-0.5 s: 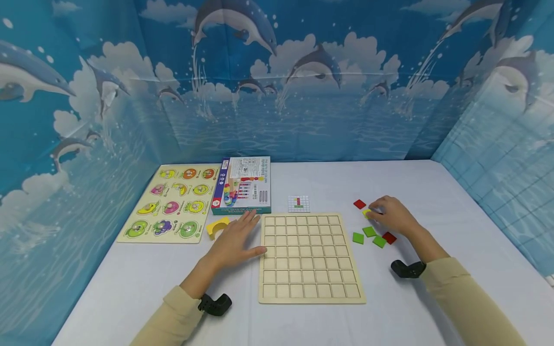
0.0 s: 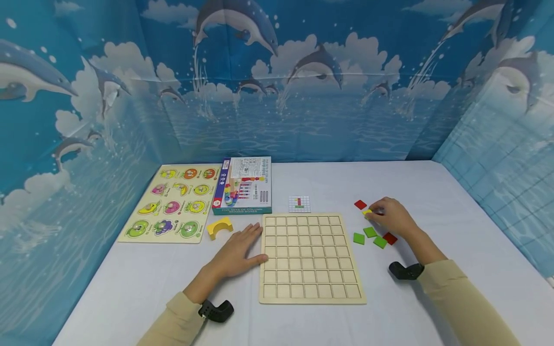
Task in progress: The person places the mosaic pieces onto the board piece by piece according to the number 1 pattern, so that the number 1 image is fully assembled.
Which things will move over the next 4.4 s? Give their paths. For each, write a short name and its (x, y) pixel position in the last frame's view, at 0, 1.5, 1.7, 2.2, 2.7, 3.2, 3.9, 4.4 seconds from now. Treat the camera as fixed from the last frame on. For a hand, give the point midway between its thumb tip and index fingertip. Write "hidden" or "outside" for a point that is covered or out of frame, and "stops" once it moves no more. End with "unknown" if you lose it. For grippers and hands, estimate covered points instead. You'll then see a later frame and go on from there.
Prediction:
yellow triangular mosaic piece: (368, 212) (358, 208) (354, 207) (341, 210) (328, 213) (316, 218) (301, 224) (295, 228)
right hand: (376, 213) (367, 207) (363, 206) (350, 209) (337, 212) (323, 216) (309, 222) (303, 226)

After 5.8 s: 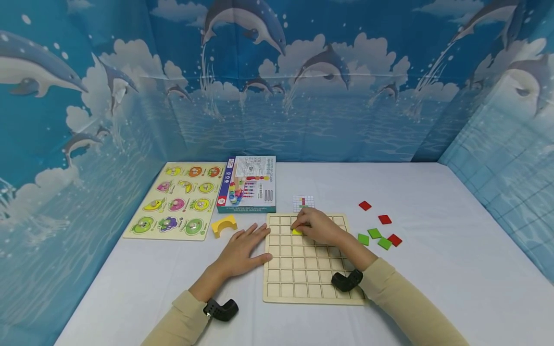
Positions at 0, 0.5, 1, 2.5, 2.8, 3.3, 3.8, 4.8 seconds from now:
right hand: (302, 230) (302, 229) (304, 228) (344, 220) (355, 212) (367, 203) (373, 203) (374, 206)

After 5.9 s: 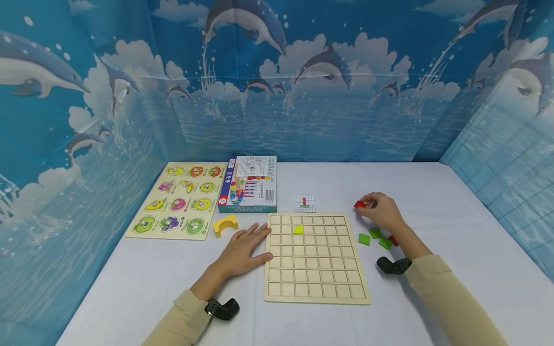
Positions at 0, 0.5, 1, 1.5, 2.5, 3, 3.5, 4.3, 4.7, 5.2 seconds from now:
red square mosaic piece: (359, 205) (352, 207) (341, 209) (329, 213) (311, 225) (309, 227) stops
right hand: (368, 206) (360, 208) (351, 211) (338, 214) (318, 227) (316, 229) (316, 229) (316, 230) (320, 230) (332, 228)

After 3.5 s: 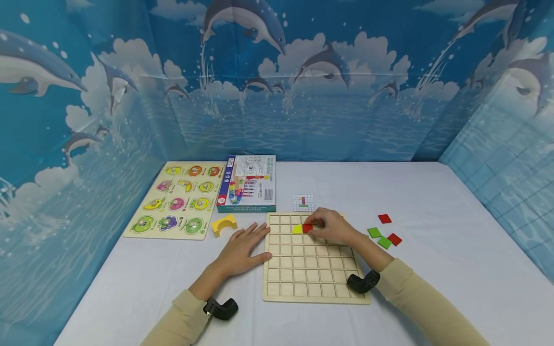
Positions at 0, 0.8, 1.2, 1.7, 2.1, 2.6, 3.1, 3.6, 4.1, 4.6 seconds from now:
right hand: (315, 229) (315, 230) (319, 230) (332, 227) (343, 224) (360, 216) (382, 210) (394, 209) (394, 215) (394, 216)

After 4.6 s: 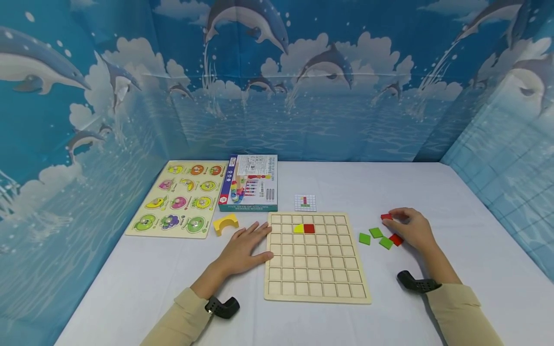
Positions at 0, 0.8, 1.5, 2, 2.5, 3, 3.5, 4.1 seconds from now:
red square mosaic piece: (387, 217) (387, 219) (374, 218) (365, 217) (355, 219) (343, 223) (330, 226) (317, 230)
right hand: (396, 216) (398, 214) (384, 212) (376, 213) (366, 217) (355, 221) (341, 225) (328, 229)

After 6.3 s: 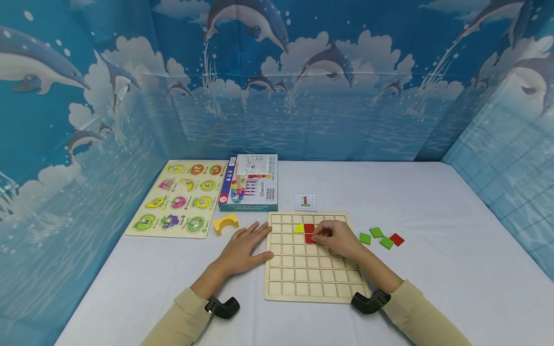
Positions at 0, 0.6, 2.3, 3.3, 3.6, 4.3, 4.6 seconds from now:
right hand: (321, 239) (321, 238) (351, 231) (387, 218) (400, 216) (402, 231) (401, 237)

